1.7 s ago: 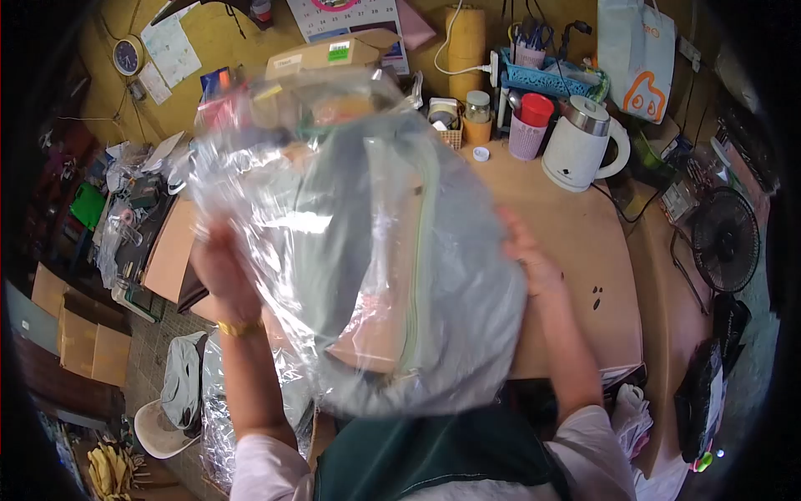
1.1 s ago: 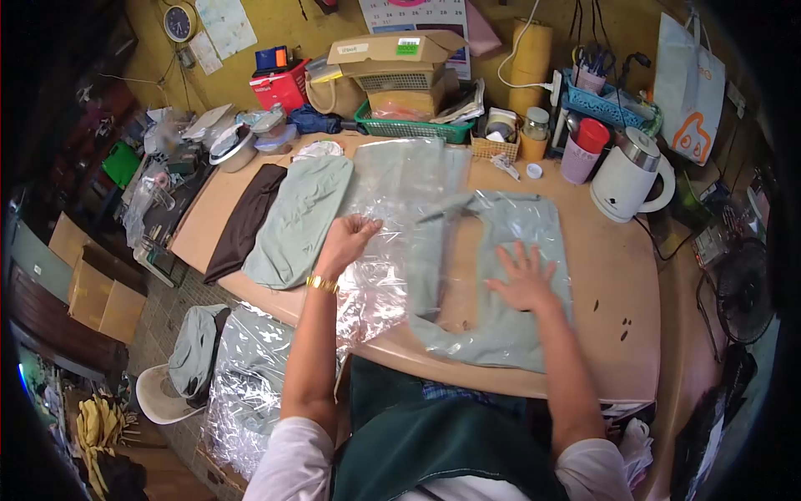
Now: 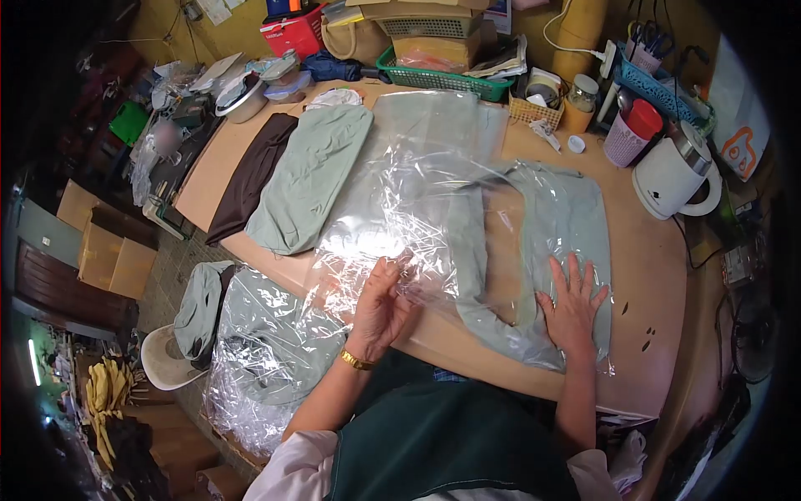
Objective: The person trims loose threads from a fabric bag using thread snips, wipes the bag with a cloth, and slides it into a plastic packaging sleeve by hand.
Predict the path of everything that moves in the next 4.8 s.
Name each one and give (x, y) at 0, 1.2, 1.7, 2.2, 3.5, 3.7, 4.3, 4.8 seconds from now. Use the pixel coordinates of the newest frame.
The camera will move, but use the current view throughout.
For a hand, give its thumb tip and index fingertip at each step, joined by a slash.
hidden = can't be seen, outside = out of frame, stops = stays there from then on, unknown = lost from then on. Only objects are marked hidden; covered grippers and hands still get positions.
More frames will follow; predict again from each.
green fabric bag in clear plastic sleeve: (503, 256) (497, 261) (498, 263) (499, 266) (490, 264) (487, 264) (405, 303) (239, 367)
left hand: (397, 263)/(398, 255) (390, 281)/(377, 266) (391, 272)/(374, 293) (408, 304)/(404, 294) (404, 198)/(392, 178) (338, 179)/(316, 167) (255, 257)/(236, 238) (216, 390)/(194, 387)

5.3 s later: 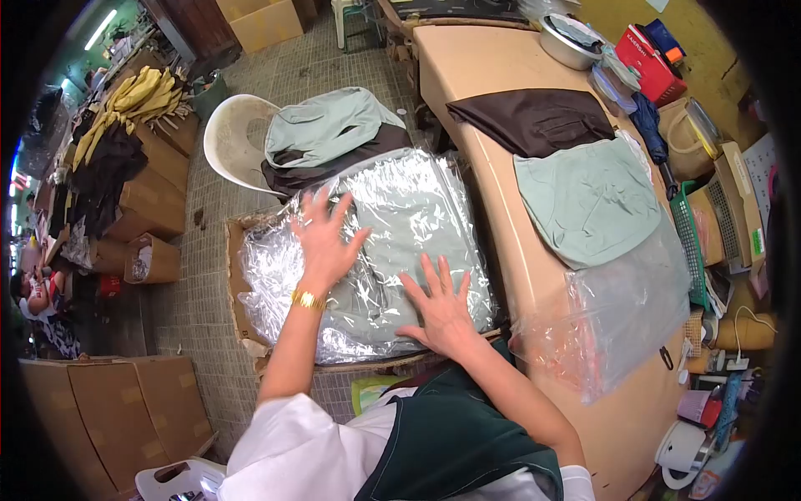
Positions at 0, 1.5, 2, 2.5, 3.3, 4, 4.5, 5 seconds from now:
green fabric bag in clear plastic sleeve: (382, 257) (392, 249) (393, 255) (377, 253) (386, 259) (408, 274) stops
green fabric bag with brown lining: (566, 163) (566, 163) (566, 163) (566, 163) (566, 163) (566, 163) (580, 160) (576, 109)
stack of plastic-wrapped green bags: hidden (392, 265) (393, 269) (371, 266) (378, 268) (478, 378) stops
left hand: (368, 232)/(347, 195) (369, 288)/(355, 271) (376, 283)/(363, 267) (353, 274)/(341, 252) (406, 219)/(401, 188) (455, 246)/(467, 231) (582, 266)/(599, 246) (631, 116)/(624, 123)
right hand: (406, 334)/(407, 275) (402, 280)/(410, 258) (421, 257)/(415, 258) (402, 279)/(414, 244) (404, 319)/(410, 295) (449, 359)/(454, 316) (663, 370)/(672, 362) (660, 367)/(665, 368)

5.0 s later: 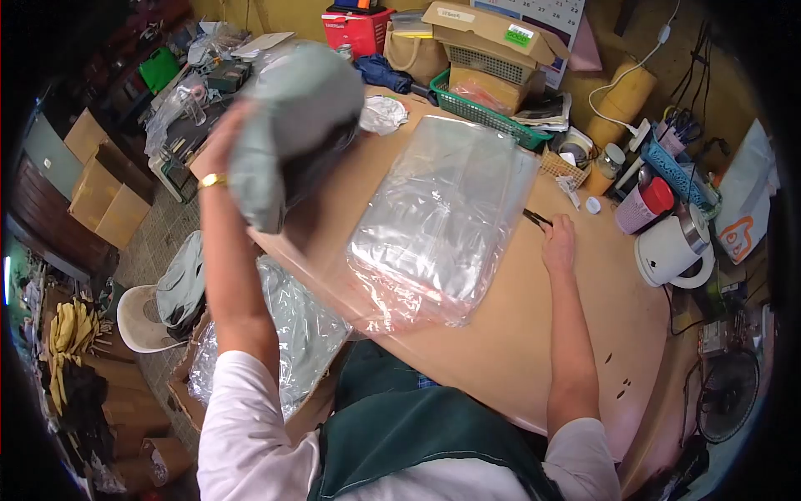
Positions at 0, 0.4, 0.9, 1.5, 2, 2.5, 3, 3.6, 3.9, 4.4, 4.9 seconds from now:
green fabric bag with brown lining: (294, 132) (245, 125) (354, 236) (359, 237) (493, 293) (492, 310) (499, 319) (507, 329) (514, 334) (507, 328) (512, 337)
black thread snips: (538, 219) (545, 221) (492, 206) (529, 225) (561, 240) (596, 259) (522, 259) (531, 269) (497, 236) (489, 261) (481, 276)
left hand: (271, 118)/(279, 125) (210, 76)/(218, 88) (401, 213)/(382, 232) (468, 258)/(460, 254) (425, 335)/(426, 294) (453, 335)/(460, 290) (482, 324)/(490, 287) (444, 231)/(436, 207) (470, 258)/(461, 244) (433, 253)/(433, 240) (430, 245)/(437, 244)
right hand: (541, 225)/(548, 220) (555, 225)/(554, 222) (486, 209)/(496, 222) (514, 226)/(524, 229) (573, 303)/(577, 281) (581, 261)/(577, 265) (515, 255)/(519, 260) (526, 263)/(530, 265) (499, 228)/(501, 233) (462, 269)/(476, 267) (465, 291)/(481, 275)

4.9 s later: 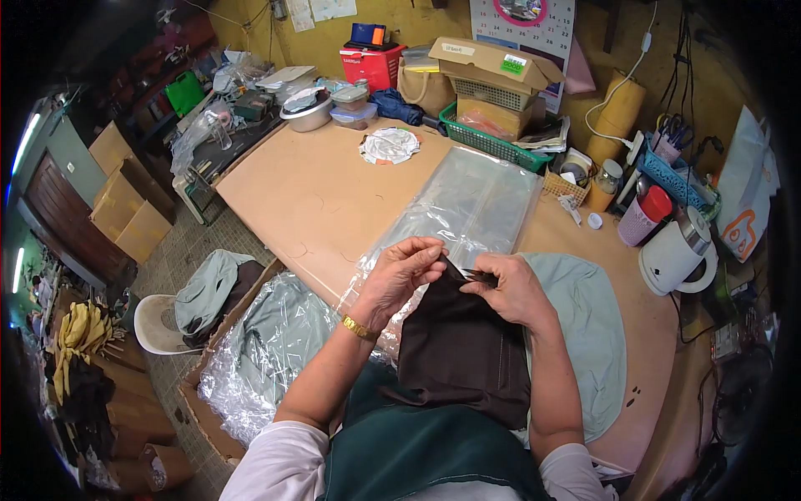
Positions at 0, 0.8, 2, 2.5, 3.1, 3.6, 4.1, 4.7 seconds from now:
black thread snips: (479, 277) (468, 258) (504, 249) (507, 255) (471, 259) (507, 252) (524, 246) (487, 256)
left hand: (433, 249)/(440, 250) (440, 242)/(450, 256) (395, 231)/(384, 204) (440, 243)/(438, 249) (432, 241)/(441, 255) (443, 248)/(450, 266) (459, 254)/(456, 258) (442, 251)/(442, 255)
right hand: (465, 290)/(479, 276) (477, 271)/(482, 253) (484, 249)/(492, 256) (486, 258)/(495, 258) (475, 270)/(481, 249) (484, 250)/(494, 240) (495, 245)/(505, 254) (488, 265)/(496, 247)

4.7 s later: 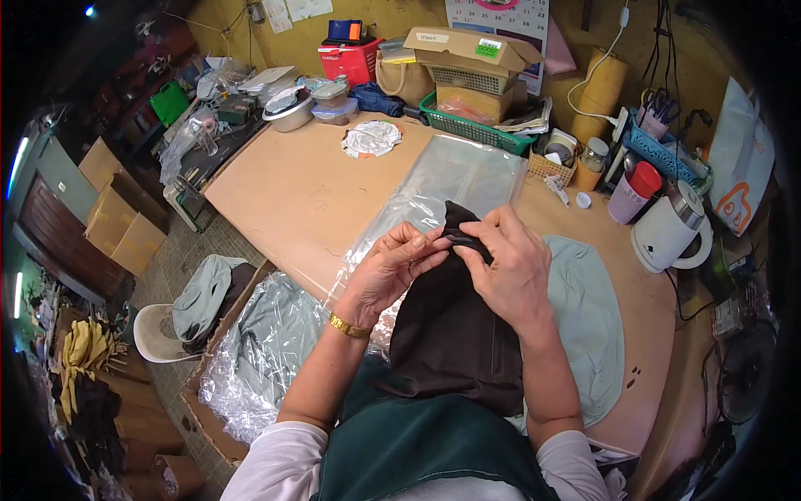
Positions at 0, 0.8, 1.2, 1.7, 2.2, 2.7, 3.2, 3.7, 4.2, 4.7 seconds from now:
green fabric bag with brown lining: (513, 323) (513, 325) (510, 305) (517, 296) (526, 290) stops
black thread snips: (463, 239) (493, 236) (510, 186) (507, 252) (504, 229) (466, 268) (457, 279) (463, 272) (434, 313) (448, 296)
left hand: (419, 237)/(419, 242) (418, 241)/(420, 250) (436, 267)/(432, 252) (336, 234)/(349, 239) (425, 325)/(413, 335) (391, 347)/(387, 355) (419, 340)/(418, 336) (385, 313)/(397, 316) (380, 312)/(382, 309) (415, 332)/(412, 313)
right hand: (465, 248)/(472, 229) (464, 245)/(473, 232) (490, 185)/(487, 180) (506, 259)/(503, 237) (495, 235)/(496, 218) (461, 266)/(463, 260) (448, 275)/(454, 263) (451, 272)/(460, 263) (418, 323)/(418, 315) (428, 292)/(437, 292)

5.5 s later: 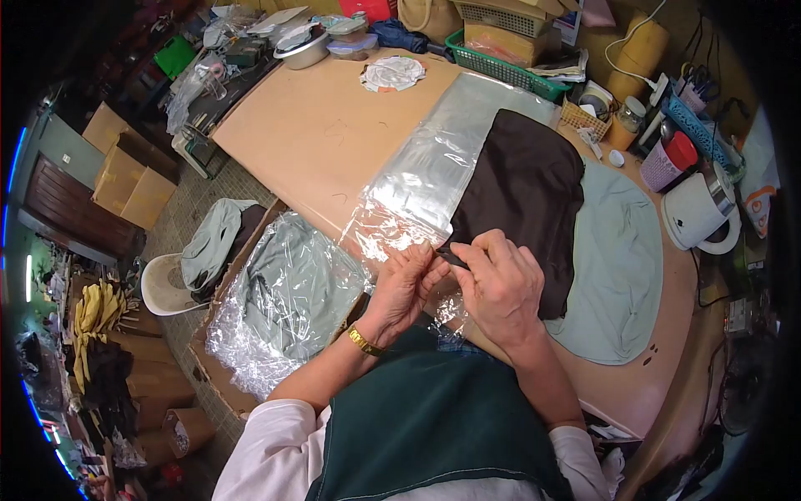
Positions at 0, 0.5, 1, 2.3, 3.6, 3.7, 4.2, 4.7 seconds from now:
black thread snips: (453, 258) (446, 264) (540, 288) (563, 156) (506, 128) (517, 123) (522, 143) (525, 158)
left hand: (421, 244)/(433, 246) (425, 249)/(439, 255) (330, 257)/(337, 293) (508, 149)/(497, 143) (455, 117)/(452, 123) (466, 131)/(457, 134) (453, 148)/(445, 158) (382, 112)/(396, 127)
right hand: (461, 267)/(461, 248) (458, 271)/(463, 269) (536, 289)/(537, 279) (555, 143)/(553, 154) (499, 132)/(500, 124) (510, 123)/(512, 114) (497, 145)/(507, 131) (516, 157)/(527, 159)

